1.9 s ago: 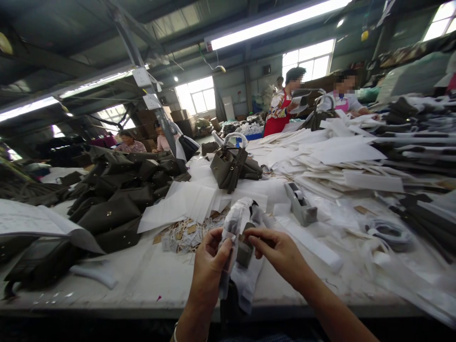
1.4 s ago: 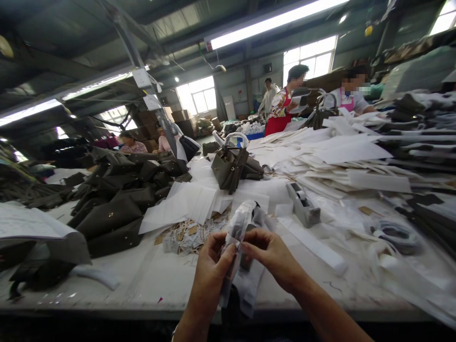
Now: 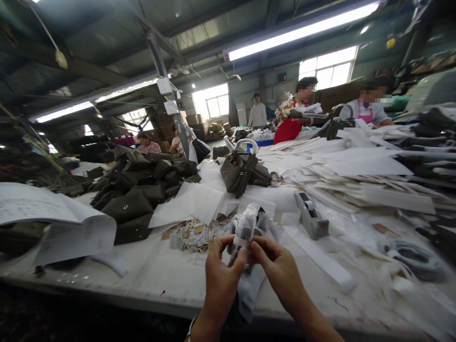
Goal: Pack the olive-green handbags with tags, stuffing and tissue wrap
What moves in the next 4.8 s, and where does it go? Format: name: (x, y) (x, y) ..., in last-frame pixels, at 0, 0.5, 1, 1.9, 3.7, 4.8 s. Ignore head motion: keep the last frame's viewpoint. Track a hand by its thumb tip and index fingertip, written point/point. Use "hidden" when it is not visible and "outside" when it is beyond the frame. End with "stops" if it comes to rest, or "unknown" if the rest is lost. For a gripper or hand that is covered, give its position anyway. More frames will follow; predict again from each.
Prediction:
olive-green handbag with wrapped handle and white wrap: (248, 271) (248, 269) (246, 269) (253, 270) (242, 273) (237, 264)
left hand: (243, 248)/(237, 241) (243, 250)/(235, 240) (240, 251)/(234, 240) (246, 253)/(243, 247) (250, 262)/(238, 242) (219, 254)/(234, 240)
right hand: (253, 245)/(248, 246) (247, 257)/(248, 261) (252, 262)/(255, 273) (250, 250)/(248, 248) (251, 253)/(247, 242) (283, 269)/(284, 264)

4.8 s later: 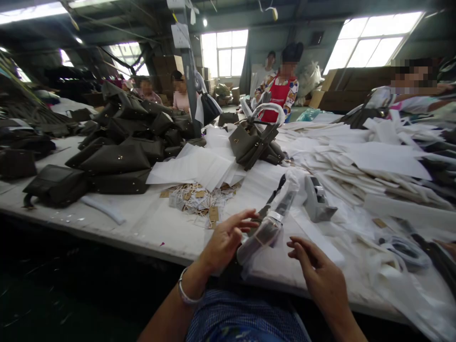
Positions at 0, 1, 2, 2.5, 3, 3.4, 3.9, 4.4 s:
brown hang tag with white string: hidden (208, 189) hidden hidden (283, 238) (277, 239) (280, 246) (294, 252)
left hand: (240, 224)/(250, 211) (208, 185)/(205, 188) (233, 191)/(223, 173) (316, 301)/(302, 239) (284, 244)/(280, 237) (265, 225)/(265, 226) (288, 234)/(281, 238) (293, 232)/(286, 234)
right hand: (296, 246)/(293, 241) (286, 279)/(278, 272) unknown

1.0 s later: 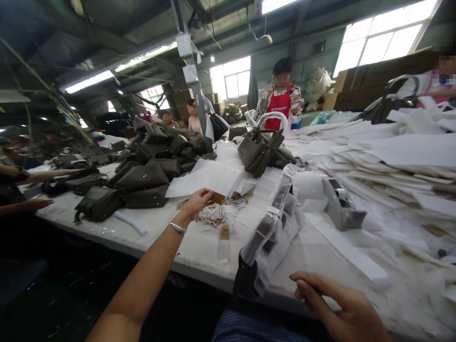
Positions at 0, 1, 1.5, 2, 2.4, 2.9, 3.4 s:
brown hang tag with white string: (217, 198) hidden hidden (286, 236) (281, 239) (283, 244) (298, 251)
left hand: (217, 194)/(215, 197) (226, 188)/(222, 176) (312, 292)/(300, 233) (282, 239)/(282, 236) (263, 221)/(265, 225) (283, 227)/(281, 235) (290, 226)/(287, 231)

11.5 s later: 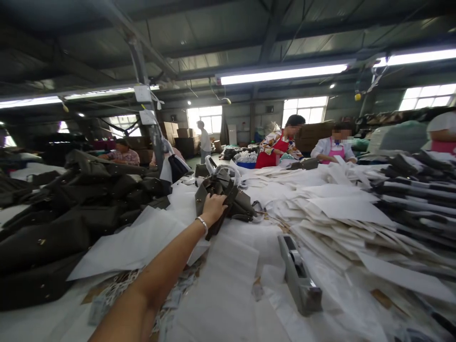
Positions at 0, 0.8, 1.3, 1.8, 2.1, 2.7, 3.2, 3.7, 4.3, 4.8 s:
olive-green handbag with gold clasp: (216, 199) outside outside outside outside outside outside outside stops
white wrapping sheet: hidden hidden hidden hidden hidden hidden hidden (242, 250) (238, 249) (239, 272)
left hand: (230, 205)/(227, 197) (247, 225)/(236, 209) outside/(279, 329) outside outside outside outside outside outside outside

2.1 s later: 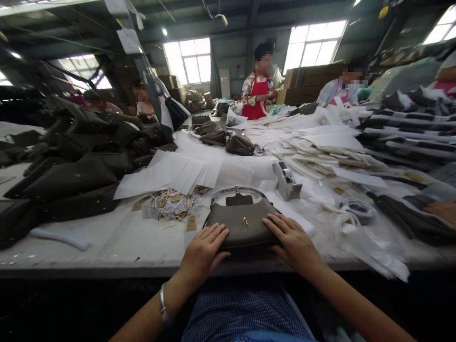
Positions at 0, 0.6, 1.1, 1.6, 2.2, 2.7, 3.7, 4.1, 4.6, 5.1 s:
white wrapping sheet: hidden hidden hidden (248, 170) (244, 170) (245, 181) (250, 211) (244, 216) (241, 222) (241, 220)
left hand: (226, 253)/(230, 231) (231, 255)/(243, 240) (246, 261)/(252, 239) (249, 260)/(252, 237) (247, 242)/(251, 234) (250, 258)/(252, 236) (247, 256)/(250, 241) (246, 257)/(251, 238) (246, 257)/(249, 245) (242, 259)/(248, 246)
right hand: (275, 241)/(263, 220) (269, 254)/(255, 234) (259, 250)/(251, 234) (239, 174)/(238, 167) (239, 158)/(240, 160) unknown

